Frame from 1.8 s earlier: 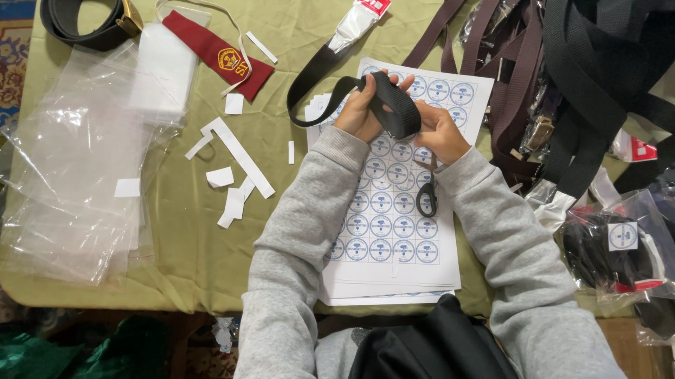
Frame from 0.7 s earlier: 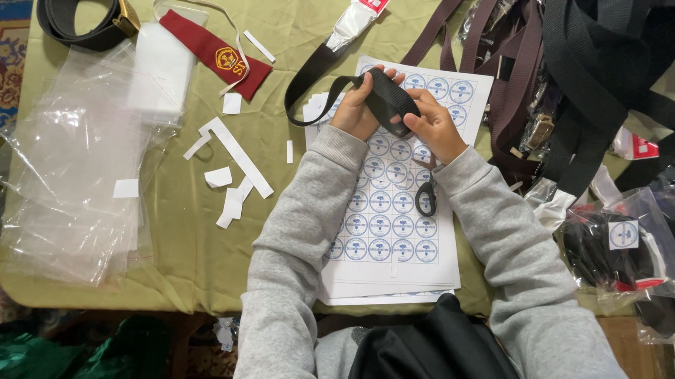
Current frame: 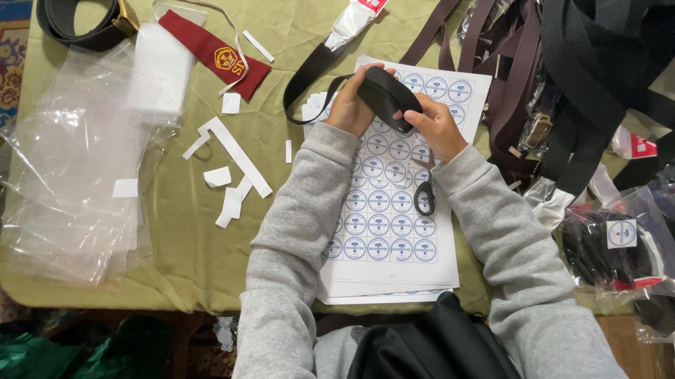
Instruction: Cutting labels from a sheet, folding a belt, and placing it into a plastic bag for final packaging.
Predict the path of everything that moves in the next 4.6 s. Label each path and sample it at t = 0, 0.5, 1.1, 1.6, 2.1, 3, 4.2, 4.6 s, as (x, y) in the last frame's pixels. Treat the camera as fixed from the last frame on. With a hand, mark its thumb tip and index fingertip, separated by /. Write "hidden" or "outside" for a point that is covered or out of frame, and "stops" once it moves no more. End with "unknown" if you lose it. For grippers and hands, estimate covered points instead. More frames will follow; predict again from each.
left hand: (363, 66)/(383, 65) (363, 69)/(386, 66) (381, 76)/(389, 70) (369, 69)/(396, 68) (358, 64)/(390, 66) (375, 71)/(390, 67) (366, 74)/(385, 70) (363, 71)/(383, 68)
right hand: (405, 111)/(395, 115) (409, 110)/(398, 114) (415, 104)/(398, 107) (415, 104)/(395, 117) (414, 105)/(398, 107) (417, 102)/(404, 99) (386, 130)/(397, 99) (391, 125)/(397, 99)

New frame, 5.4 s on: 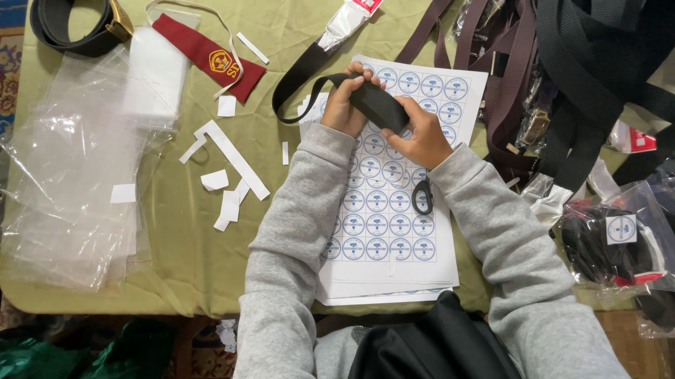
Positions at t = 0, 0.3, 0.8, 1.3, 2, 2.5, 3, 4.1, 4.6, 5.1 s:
black belt with wrapped buckle and red tag: (371, 100) (373, 101) (391, 109) (401, 113) (410, 113) (385, 102) (380, 99) (364, 104) (373, 105) (384, 118)
left hand: (365, 78)/(360, 71) (360, 72)/(359, 74) (372, 78)/(384, 85) (379, 86)/(399, 92) (376, 85)/(400, 91) (379, 72)/(393, 74) (378, 89)/(385, 75) (360, 77)/(359, 62) (363, 78)/(368, 70) (374, 84)/(393, 77)
right hand: (382, 132)/(389, 103) (382, 134)/(397, 87) (390, 121)/(392, 104) (413, 108)/(401, 93) (426, 108)/(408, 103) (408, 110)/(401, 94) (401, 117)/(392, 91) (385, 134)/(376, 108) (387, 143)/(408, 100) (387, 123)/(384, 107)

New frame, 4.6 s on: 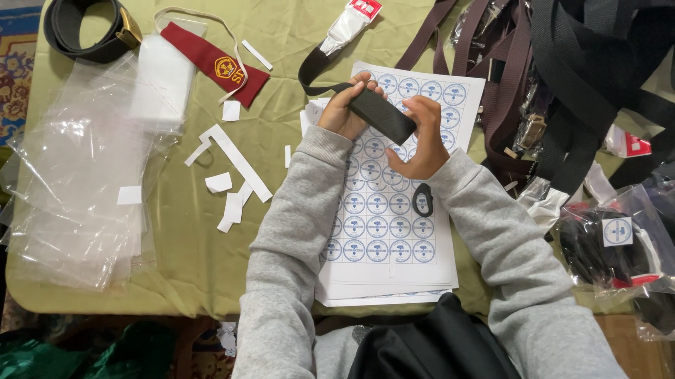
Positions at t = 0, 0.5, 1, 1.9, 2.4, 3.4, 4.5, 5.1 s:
black belt with wrapped buckle and red tag: (373, 109) (384, 122) (375, 128) (368, 99) (366, 96) (377, 101) (384, 88) (386, 94)
left hand: (363, 83)/(369, 75) (375, 89)/(393, 82) (338, 69)/(373, 80) (369, 88)/(386, 77) (362, 82)/(384, 79) (373, 85)/(384, 72) (396, 85)/(396, 72) (395, 91)/(393, 89)
right hand: (387, 146)/(407, 105) (387, 127)/(384, 111) (380, 141)/(378, 133) (390, 123)/(391, 103) (397, 117)/(385, 104) (399, 122)/(396, 123) (401, 120)/(416, 78) (384, 122)/(403, 79)

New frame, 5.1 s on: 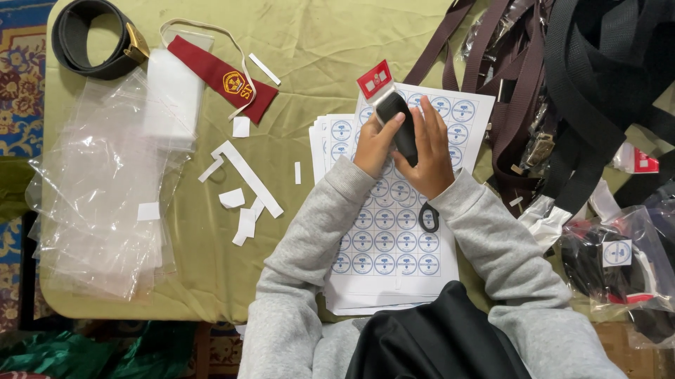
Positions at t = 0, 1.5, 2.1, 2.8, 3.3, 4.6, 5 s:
black belt with wrapped buckle and red tag: (394, 118) (409, 124) (414, 128) (415, 136) (410, 137) (400, 137) (400, 138)
clear plastic bag: hidden hidden hidden hidden hidden (160, 132) (189, 123)
left hand: (404, 114)/(402, 109) (400, 116)/(403, 116) (416, 130)/(403, 106) (401, 131)/(408, 108) (399, 130)/(403, 110) (174, 180)/(159, 173) (187, 155)/(189, 166)
right hand: (392, 146)/(412, 109) (410, 147)/(428, 127) (425, 132)/(429, 125) (429, 133)/(431, 119) (423, 138)/(426, 124) (417, 138)/(402, 120) (417, 138)/(401, 122)

